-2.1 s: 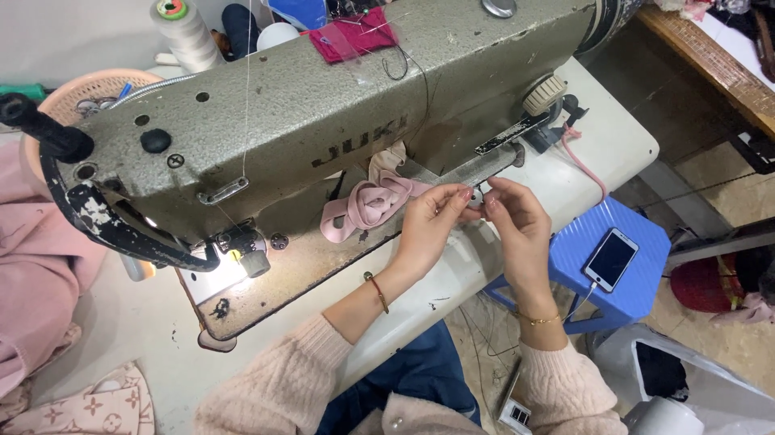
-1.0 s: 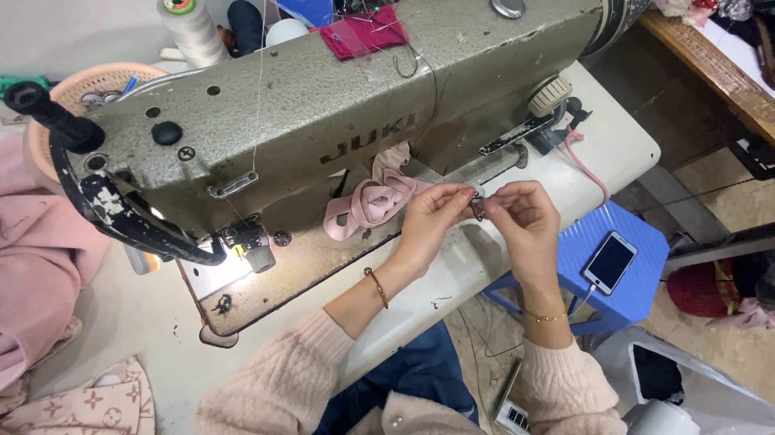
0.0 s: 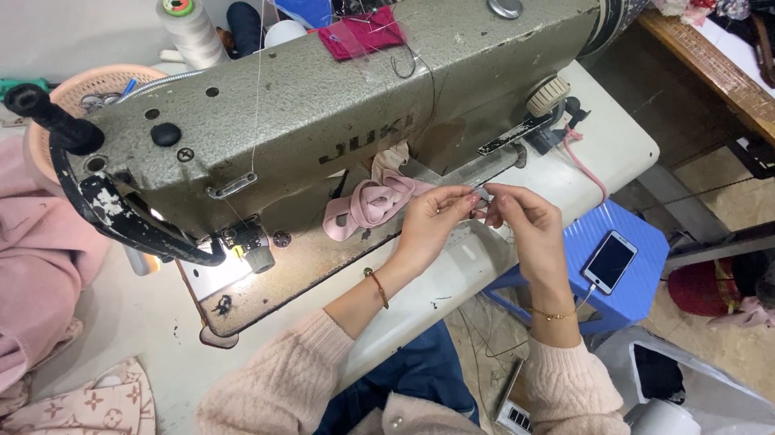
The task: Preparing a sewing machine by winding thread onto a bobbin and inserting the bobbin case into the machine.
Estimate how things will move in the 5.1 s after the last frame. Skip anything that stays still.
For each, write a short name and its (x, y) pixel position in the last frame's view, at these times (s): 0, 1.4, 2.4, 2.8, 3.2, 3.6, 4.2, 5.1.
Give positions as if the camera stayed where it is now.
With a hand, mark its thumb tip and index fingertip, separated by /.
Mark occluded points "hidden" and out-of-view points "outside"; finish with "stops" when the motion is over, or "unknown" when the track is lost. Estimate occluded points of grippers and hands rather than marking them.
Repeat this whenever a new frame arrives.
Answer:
small metal bobbin: (483, 196) (564, 90) (565, 90) (565, 89) (565, 88) (563, 89) (542, 131) (500, 212)
metal bobbin case: (476, 204) hidden hidden hidden hidden hidden hidden (494, 212)
left hand: (477, 198)/(477, 188) (482, 225)/(485, 221) (484, 224)/(486, 220) (485, 225)/(486, 221) (490, 223)/(489, 228) (490, 223)/(488, 227) (490, 225)/(488, 229) (491, 208)/(487, 172)
right hand: (495, 199)/(487, 186) (566, 85)/(569, 85) (571, 85)/(572, 84) (571, 87)/(572, 81) (571, 104)/(579, 98) (566, 103)/(570, 96) (599, 73)/(582, 74) (515, 184)/(511, 192)

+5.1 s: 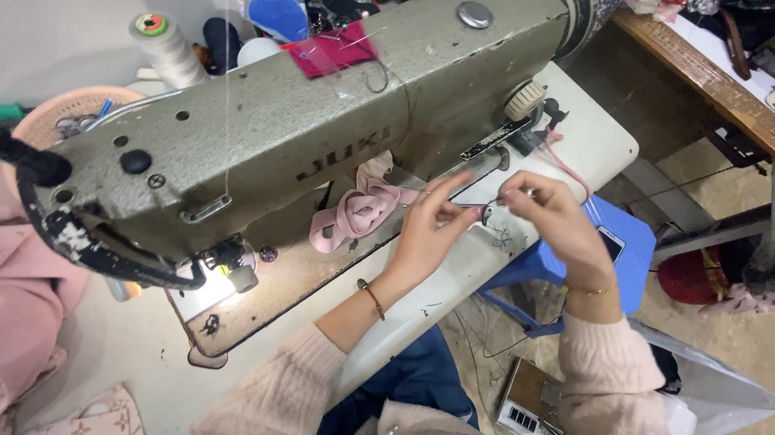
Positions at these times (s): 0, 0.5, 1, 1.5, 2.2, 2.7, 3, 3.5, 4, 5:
small metal bobbin: (487, 215) (482, 212) (535, 208) (512, 209) (515, 210) (510, 212) (508, 213) hidden hidden hidden
metal bobbin case: (481, 215) (478, 214) (477, 211) (476, 207) (476, 204) (476, 212) (473, 210) (476, 210) (473, 205) (464, 202)
left hand: (477, 211)/(471, 176) (478, 210)/(479, 200) (463, 198)/(467, 194) (469, 203)/(473, 203) (456, 192)/(477, 196) (470, 214)/(475, 211) (463, 199)/(470, 221) (467, 208)/(472, 214) (464, 205)/(467, 203) (460, 205)/(460, 190)
right hand: (499, 187)/(496, 194) (487, 189)/(484, 201) (511, 187)/(506, 171) (476, 192)/(472, 193) (481, 191)/(477, 191) (484, 195)/(478, 202) (486, 195)/(480, 209) (489, 196)/(479, 210) (490, 193)/(464, 200) (469, 203)/(463, 189)

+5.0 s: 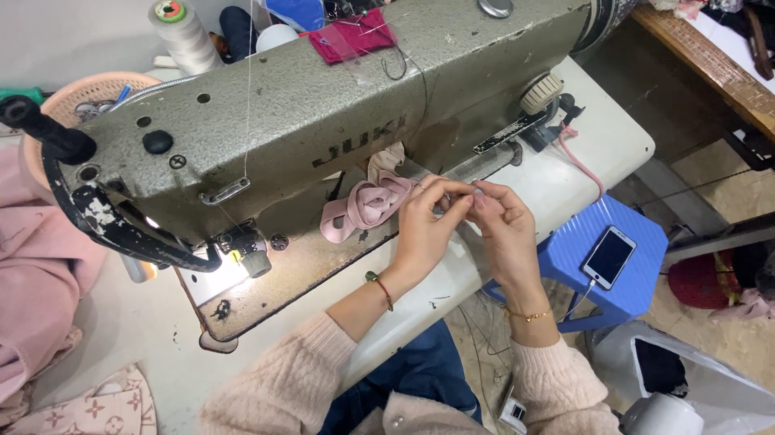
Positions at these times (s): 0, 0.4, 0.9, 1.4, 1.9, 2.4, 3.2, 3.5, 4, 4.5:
small metal bobbin: hidden (477, 198) (475, 198) (589, 82) (552, 85) stops
left hand: (472, 200)/(472, 184) (477, 200)/(476, 186) (471, 196)/(471, 182) (469, 202)/(469, 196) (475, 211)/(475, 200) (474, 211)/(476, 202) (474, 208)/(479, 203) (477, 209)/(483, 208) stops
right hand: (481, 198)/(474, 184) (488, 191)/(480, 189) (480, 199)/(477, 189) (595, 82)/(592, 77) (560, 81)/(562, 77) (562, 79)/(562, 75) (555, 99)/(567, 75) (551, 103)/(574, 89) (556, 96)/(574, 83) (556, 99)/(569, 88)

